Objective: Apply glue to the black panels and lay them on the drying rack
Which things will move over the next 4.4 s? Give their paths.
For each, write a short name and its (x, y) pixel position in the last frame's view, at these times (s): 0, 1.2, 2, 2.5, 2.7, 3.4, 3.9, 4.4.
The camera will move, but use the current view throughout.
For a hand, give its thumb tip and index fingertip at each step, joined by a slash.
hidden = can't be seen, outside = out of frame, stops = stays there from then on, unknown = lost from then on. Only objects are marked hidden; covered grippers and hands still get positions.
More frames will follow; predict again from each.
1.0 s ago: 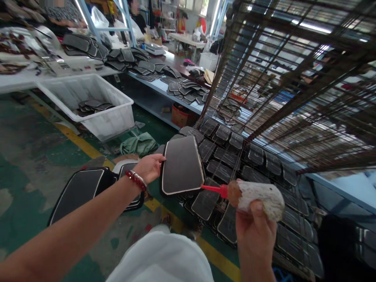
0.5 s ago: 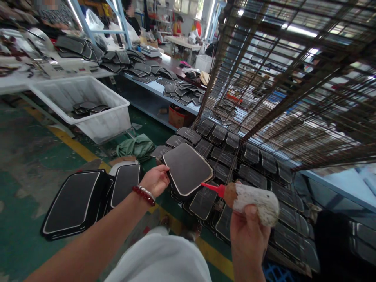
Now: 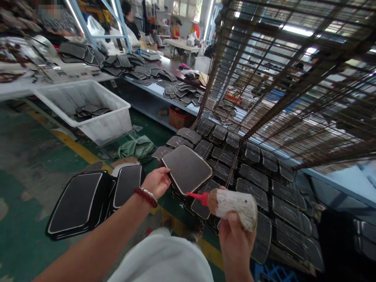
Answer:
glue bottle with red nozzle: (231, 206) (207, 193) (222, 194) (284, 174) (276, 174) (272, 182) (253, 188) (241, 198)
black panel with pale edging: (186, 169) (193, 159) (188, 173) (180, 180) (179, 181) (182, 184) (181, 182) (181, 179)
left hand: (170, 171)/(167, 165) (199, 180)/(192, 182) (178, 161)/(191, 151) (165, 162)/(179, 148) (164, 167)/(178, 153) (171, 170)/(182, 161) (172, 168)/(182, 160) (172, 167)/(180, 161)
right hand: (233, 208)/(244, 196) (219, 192)/(213, 183) (234, 189)/(223, 178) (295, 172)/(288, 160) (284, 173)/(283, 163) (277, 181)/(280, 174) (257, 188)/(258, 179) (243, 199)/(250, 184)

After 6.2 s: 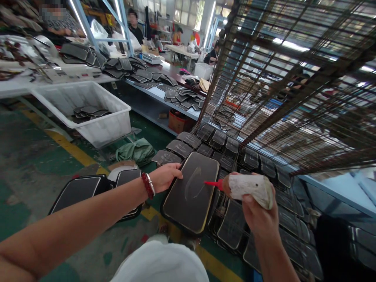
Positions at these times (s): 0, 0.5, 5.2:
black panel with pale edging: (192, 192) (188, 187) (208, 129)
left hand: (183, 181)/(190, 172) (182, 177)/(188, 168) (201, 138)/(203, 137)

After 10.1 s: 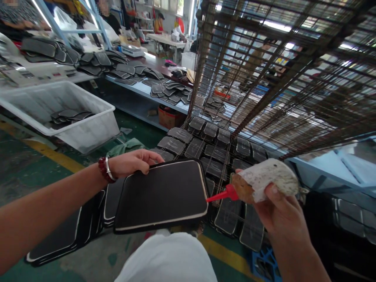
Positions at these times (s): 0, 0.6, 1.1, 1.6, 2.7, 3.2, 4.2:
glue bottle with red nozzle: (263, 182) (258, 182) (244, 191) (231, 202) (248, 193) (226, 201) (202, 194)
black panel with pale edging: (163, 195) (172, 193) (175, 191) (174, 184) (183, 167) (183, 166) (179, 162)
left hand: (147, 175)/(164, 167) (155, 179)/(166, 165) (159, 179)/(167, 164) (160, 175)/(167, 162) (169, 173)/(169, 166) (169, 172)/(169, 165) (185, 175)/(185, 172)
right hand: (269, 181)/(266, 164) (263, 179)/(263, 174) (247, 189)/(249, 182) (233, 204)/(242, 188) (247, 194)/(257, 184) (227, 202)/(239, 189) (211, 191)/(204, 185)

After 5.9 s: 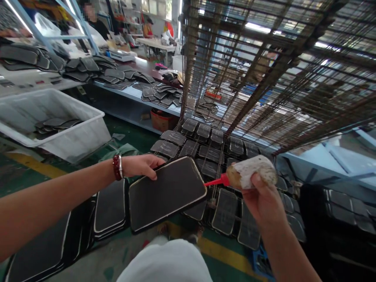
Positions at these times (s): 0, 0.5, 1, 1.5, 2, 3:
glue bottle with red nozzle: (250, 173) (254, 178) (244, 186) (234, 194) (229, 207) (217, 191)
black panel with pale edging: (167, 193) (171, 194) (171, 196) (171, 195) (171, 189) (175, 181)
left hand: (156, 175)/(172, 164) (160, 182)/(174, 169) (164, 183)/(177, 173) (165, 181)/(174, 173) (163, 177)/(170, 170) (164, 180)/(168, 170)
right hand: (255, 172)/(251, 163) (257, 177)/(261, 170) (248, 185)/(250, 179) (236, 194)/(239, 183) (231, 210)/(236, 191) (222, 190)/(219, 183)

